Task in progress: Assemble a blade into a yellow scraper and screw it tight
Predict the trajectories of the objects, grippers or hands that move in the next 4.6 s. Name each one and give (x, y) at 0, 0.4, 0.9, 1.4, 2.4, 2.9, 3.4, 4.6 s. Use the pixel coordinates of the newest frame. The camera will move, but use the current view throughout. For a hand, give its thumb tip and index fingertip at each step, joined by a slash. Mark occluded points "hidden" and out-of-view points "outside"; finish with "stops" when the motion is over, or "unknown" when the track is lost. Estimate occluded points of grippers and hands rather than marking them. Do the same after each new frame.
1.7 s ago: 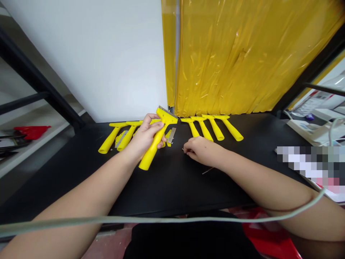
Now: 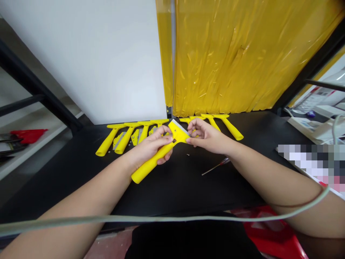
yellow scraper with blade: (161, 153) (158, 149) (157, 150) (158, 148) (156, 143) (158, 146) stops
small thin screwdriver: (217, 166) (217, 166) (209, 166) (190, 140) (193, 127) stops
left hand: (175, 137)/(171, 135) (171, 135)/(166, 133) (171, 135)/(166, 133) (171, 133)/(165, 130) (164, 127)/(159, 125) (168, 129)/(159, 127) (168, 130)/(161, 129) (169, 133)/(164, 130)
right hand: (187, 143)/(190, 131) (222, 165)/(214, 160) (213, 167)/(213, 169) (193, 142)/(188, 143) (194, 131)/(198, 130) (195, 131)/(199, 130) (192, 131)/(193, 129) (194, 125)/(196, 133)

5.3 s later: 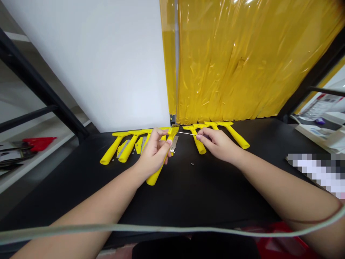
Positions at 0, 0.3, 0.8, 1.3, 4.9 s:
left hand: (173, 141)/(165, 139) (172, 142)/(164, 140) (175, 143)/(169, 141) (175, 147)/(170, 144) (177, 150)/(175, 145)

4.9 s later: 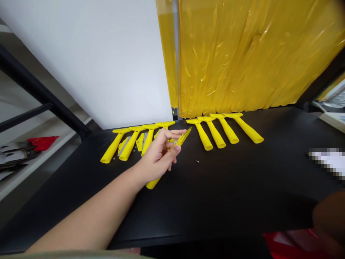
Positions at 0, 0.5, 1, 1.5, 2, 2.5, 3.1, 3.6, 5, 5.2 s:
yellow scraper with blade: (168, 157) (169, 157) (162, 152) (160, 149) (168, 162) (171, 167) (172, 170) (167, 159) stops
small thin screwdriver: hidden hidden hidden (199, 161) (202, 136) (203, 136) (205, 134) (203, 128) stops
left hand: (179, 148)/(178, 142) (180, 146)/(174, 142) (171, 133)/(163, 131) (168, 131)/(161, 128) (182, 142)/(176, 139) (191, 148)/(185, 142) (192, 151)/(188, 149) (181, 142)/(175, 138) (179, 138)/(171, 134) (178, 137)/(170, 134)

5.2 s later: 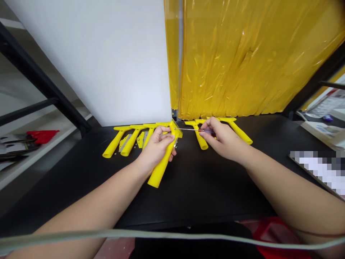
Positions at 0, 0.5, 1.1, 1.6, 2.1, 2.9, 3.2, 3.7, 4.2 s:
yellow scraper with blade: (165, 155) (166, 157) (165, 155) (163, 152) (163, 151) (159, 144) (163, 144) (167, 139) hidden
small thin screwdriver: (198, 130) (199, 129) (197, 131) (196, 132) (199, 132) (191, 167) stops
left hand: (178, 135)/(170, 132) (178, 136)/(170, 133) (176, 134)/(168, 132) (174, 133)/(166, 131) (174, 135)/(169, 132) (166, 136)/(162, 130) (168, 134)/(160, 126) (174, 136)/(170, 123) unknown
right hand: (199, 133)/(202, 132) (202, 127)/(207, 136) (199, 132)/(202, 137) (196, 133)/(202, 141) (200, 131)/(213, 142) (194, 163)/(197, 162) (195, 139)/(199, 135) stops

